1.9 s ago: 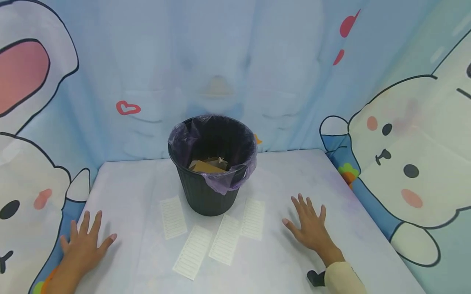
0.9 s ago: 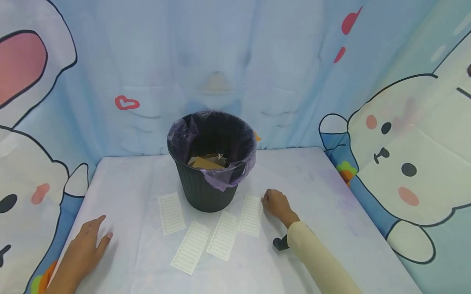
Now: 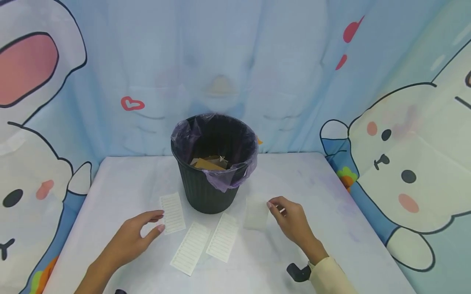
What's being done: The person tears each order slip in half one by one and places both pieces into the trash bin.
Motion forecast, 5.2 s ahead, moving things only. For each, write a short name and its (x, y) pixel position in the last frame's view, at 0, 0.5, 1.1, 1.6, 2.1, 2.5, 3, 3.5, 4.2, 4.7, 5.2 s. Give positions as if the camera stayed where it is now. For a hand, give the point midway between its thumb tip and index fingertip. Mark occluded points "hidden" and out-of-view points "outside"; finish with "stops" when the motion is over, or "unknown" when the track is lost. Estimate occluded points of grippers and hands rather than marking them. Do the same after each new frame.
white printed order slip: (257, 212) (230, 223) (216, 225) (204, 242) (200, 243) (200, 247) (201, 248) (201, 244) stops
left hand: (181, 217) (229, 221) (222, 220) (213, 232) (211, 233) (212, 236) (213, 236) (211, 232) stops
right hand: (279, 203) (263, 211) (257, 210) (230, 220) (219, 230) (217, 233) (216, 233) (216, 229) (215, 225) stops

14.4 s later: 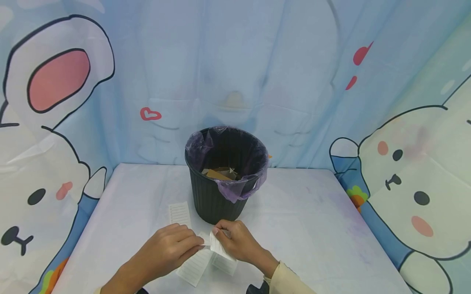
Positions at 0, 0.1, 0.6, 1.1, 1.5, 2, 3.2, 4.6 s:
white printed order slip: (213, 246) (213, 245) (214, 246) (216, 246) (217, 246) (226, 245) (243, 158) hidden
left hand: (218, 243) (218, 243) (219, 244) (220, 244) (220, 245) (220, 233) (222, 145) (211, 165)
right hand: (227, 230) (227, 230) (229, 230) (229, 231) (231, 231) (238, 227) (257, 145) (284, 166)

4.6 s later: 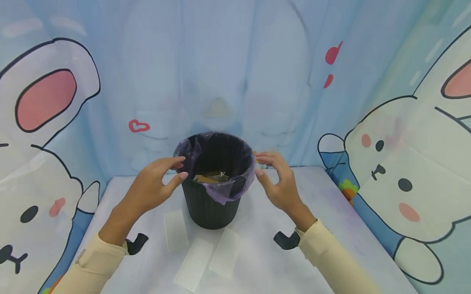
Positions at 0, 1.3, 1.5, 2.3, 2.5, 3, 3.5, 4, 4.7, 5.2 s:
white printed order slip: (225, 253) (224, 255) (225, 257) (229, 252) (235, 244) (216, 244) (202, 248) (200, 251) (199, 249) (200, 253)
left hand: (199, 169) (176, 228) (176, 228) (183, 232) (186, 233) (204, 232) (213, 241) (212, 247) (207, 244) (206, 249)
right hand: (268, 164) (235, 247) (237, 248) (248, 239) (249, 235) (233, 236) (220, 241) stops

